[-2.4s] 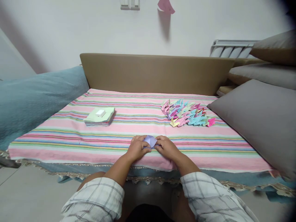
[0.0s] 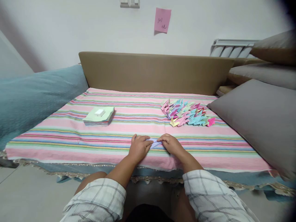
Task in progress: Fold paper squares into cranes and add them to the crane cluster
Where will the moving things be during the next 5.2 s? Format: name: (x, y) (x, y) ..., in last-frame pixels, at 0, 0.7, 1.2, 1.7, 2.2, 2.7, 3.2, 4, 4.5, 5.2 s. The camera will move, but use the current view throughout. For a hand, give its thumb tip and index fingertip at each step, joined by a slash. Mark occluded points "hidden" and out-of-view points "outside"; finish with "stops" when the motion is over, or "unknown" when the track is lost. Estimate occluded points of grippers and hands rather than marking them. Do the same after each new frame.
lavender origami paper: (155, 144) (153, 143) (153, 142) (152, 143) (152, 143) (148, 144) stops
left hand: (151, 145)/(154, 143) (151, 145)/(152, 143) (151, 145)/(152, 144) (151, 146)/(150, 143) (151, 146)/(149, 143) (147, 143)/(147, 140) (141, 142)/(143, 142) (137, 144)/(141, 143) (142, 146)/(142, 145) (142, 145)/(140, 147)
right hand: (163, 141)/(156, 141) (156, 137)/(159, 145) (154, 136)/(156, 143) (152, 137)/(152, 141) (153, 137)/(155, 141) (150, 141)/(149, 141) (150, 142)/(147, 140) (149, 144)/(149, 142) (150, 144)/(151, 146) (150, 144)/(153, 145)

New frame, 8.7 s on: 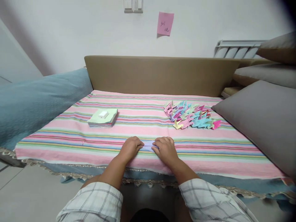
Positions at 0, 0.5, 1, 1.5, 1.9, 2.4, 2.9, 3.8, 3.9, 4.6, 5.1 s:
lavender origami paper: (148, 146) (147, 146) (153, 146) (155, 145) stops
left hand: (142, 146)/(145, 146) (139, 146)/(142, 146) (145, 159)/(154, 145) (148, 158)/(155, 149) (148, 158)/(156, 149) (148, 158)/(156, 150) (147, 159)/(157, 150) (147, 159)/(155, 149) (147, 159)/(155, 149) (147, 160)/(155, 150) (149, 161)/(155, 150)
right hand: (152, 147)/(153, 145) (153, 147)/(153, 146) (153, 147)/(153, 145) (162, 146)/(160, 144) (162, 146)/(162, 146) (163, 149)/(164, 147) (159, 147)/(161, 148) (160, 146)/(163, 149) (160, 146)/(164, 149) (159, 143)/(164, 149) (160, 143)/(164, 149)

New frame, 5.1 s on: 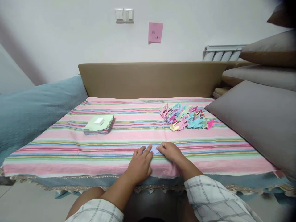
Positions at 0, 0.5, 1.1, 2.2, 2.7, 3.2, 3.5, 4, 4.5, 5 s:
right hand: (157, 147)/(162, 152) (159, 146)/(164, 152) (160, 143)/(164, 152) (159, 144)/(163, 153) (159, 147)/(165, 153) (161, 147)/(164, 152) (162, 147)/(166, 151) (146, 163)/(145, 146) (152, 165)/(154, 147) (157, 165)/(157, 148)

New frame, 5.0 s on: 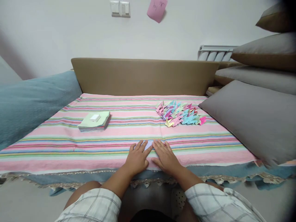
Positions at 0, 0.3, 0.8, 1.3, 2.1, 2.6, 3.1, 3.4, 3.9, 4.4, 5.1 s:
lavender origami paper: (149, 144) (150, 145) (150, 145) (151, 145) (148, 146) (151, 144) (151, 144) (148, 144) (145, 145) (142, 146) (145, 145)
left hand: (145, 160)/(153, 146) (145, 159)/(149, 149) (145, 160)/(150, 150) (145, 161)/(151, 150) (146, 161)/(148, 148) (147, 161)/(148, 148) (147, 161)/(148, 148) (148, 162)/(149, 148) (144, 163)/(149, 149) (143, 163)/(142, 149) (139, 150)/(142, 143)
right hand: (152, 158)/(152, 143) (151, 161)/(150, 146) (156, 159)/(153, 148) (157, 145)/(154, 142) (152, 146)/(147, 142) (162, 144)/(159, 142) (159, 146)/(158, 146) (151, 147)/(148, 146) (151, 146)/(149, 144) (151, 147)/(149, 144) (151, 147)/(148, 146)

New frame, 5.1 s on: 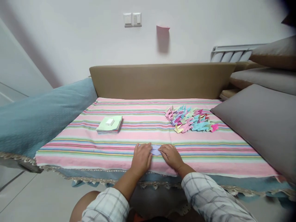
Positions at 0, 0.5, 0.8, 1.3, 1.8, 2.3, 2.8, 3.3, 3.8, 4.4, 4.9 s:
left hand: (150, 154)/(153, 148) (156, 152)/(156, 146) (156, 152)/(157, 146) (156, 152)/(157, 147) (155, 152)/(157, 146) (156, 152)/(158, 148) (156, 154)/(161, 150) (154, 153)/(156, 143) (155, 169)/(159, 155) (155, 168)/(159, 155) (152, 167)/(155, 154)
right hand: (161, 151)/(158, 151) (161, 150)/(158, 147) (164, 150)/(161, 145) (160, 151)/(161, 143) (170, 148)/(164, 145) (161, 155)/(158, 150) (165, 153)/(162, 152) (165, 153)/(162, 152) (165, 153)/(162, 152) (167, 153)/(165, 147) (163, 157)/(159, 152)

